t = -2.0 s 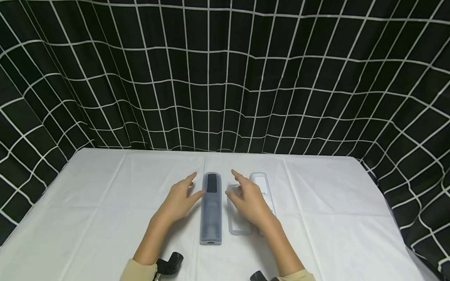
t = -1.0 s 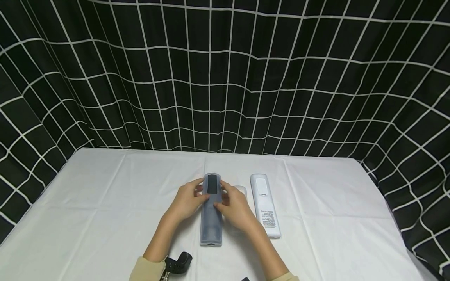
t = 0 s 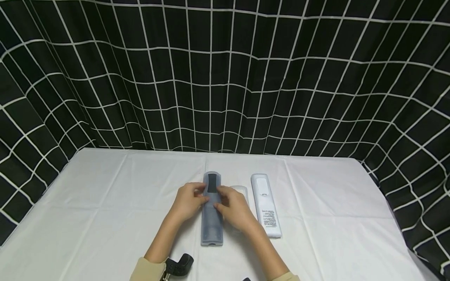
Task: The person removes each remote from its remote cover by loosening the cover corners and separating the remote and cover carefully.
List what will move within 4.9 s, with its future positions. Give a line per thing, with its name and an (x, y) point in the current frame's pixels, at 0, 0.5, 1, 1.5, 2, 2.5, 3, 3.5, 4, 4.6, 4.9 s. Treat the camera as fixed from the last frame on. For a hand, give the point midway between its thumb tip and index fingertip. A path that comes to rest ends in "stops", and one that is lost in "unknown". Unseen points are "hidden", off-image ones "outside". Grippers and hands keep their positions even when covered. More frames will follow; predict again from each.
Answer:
black remote control: (212, 208) (212, 205) (211, 204) (212, 204) (212, 205) (212, 204) (213, 206) (214, 203) stops
left hand: (219, 187) (217, 182) (215, 176) (216, 171) (217, 168) (216, 166) (218, 166) (219, 167) (219, 165) (217, 169) (217, 170)
right hand: (227, 191) (227, 188) (229, 185) (230, 182) (231, 178) (233, 173) (234, 170) (236, 169) (236, 168) (233, 170) (232, 172)

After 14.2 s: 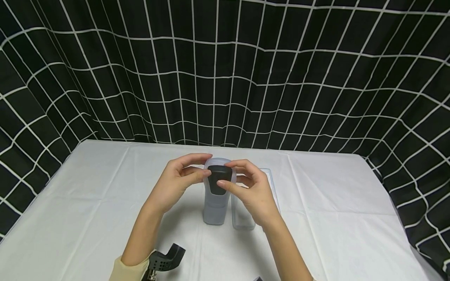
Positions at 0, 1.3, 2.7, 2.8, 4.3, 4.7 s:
black remote control: (217, 193) (226, 181) (229, 174) (229, 174) (220, 168) (225, 164)
long translucent silicone remote cover: (217, 197) (222, 183) (224, 175) (223, 175) (215, 168) (220, 165)
left hand: (222, 162) (231, 174) (220, 175) (219, 175) (204, 162) (206, 164)
right hand: (233, 172) (258, 158) (269, 156) (269, 158) (261, 161) (265, 158)

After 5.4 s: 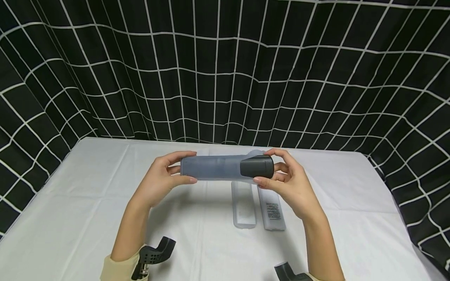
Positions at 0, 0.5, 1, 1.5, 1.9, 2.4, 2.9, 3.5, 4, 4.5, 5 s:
left hand: (209, 165) (210, 164) (208, 166) (207, 168) (207, 170) (205, 171) (204, 170) (203, 170) (201, 169) stops

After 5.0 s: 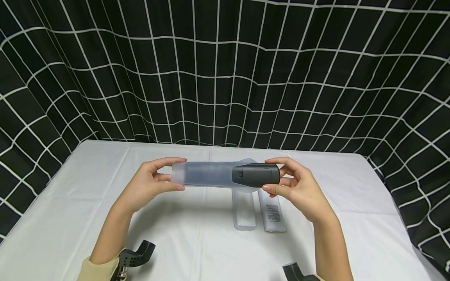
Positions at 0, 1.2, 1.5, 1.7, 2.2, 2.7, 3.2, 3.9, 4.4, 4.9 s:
black remote control: (233, 173) (236, 174) (237, 173) (237, 173) (238, 173) (239, 173) (240, 172) (242, 173) (245, 173) (246, 172)
long translucent silicone remote cover: (214, 173) (212, 174) (211, 173) (211, 173) (211, 173) (209, 173) (207, 172) (205, 172) stops
left hand: (199, 171) (196, 170) (195, 170) (195, 170) (194, 169) (193, 169) (190, 168) (188, 168) stops
right hand: (270, 172) (274, 172) (275, 172) (275, 172) (275, 172) (276, 172) (277, 172) (279, 172) stops

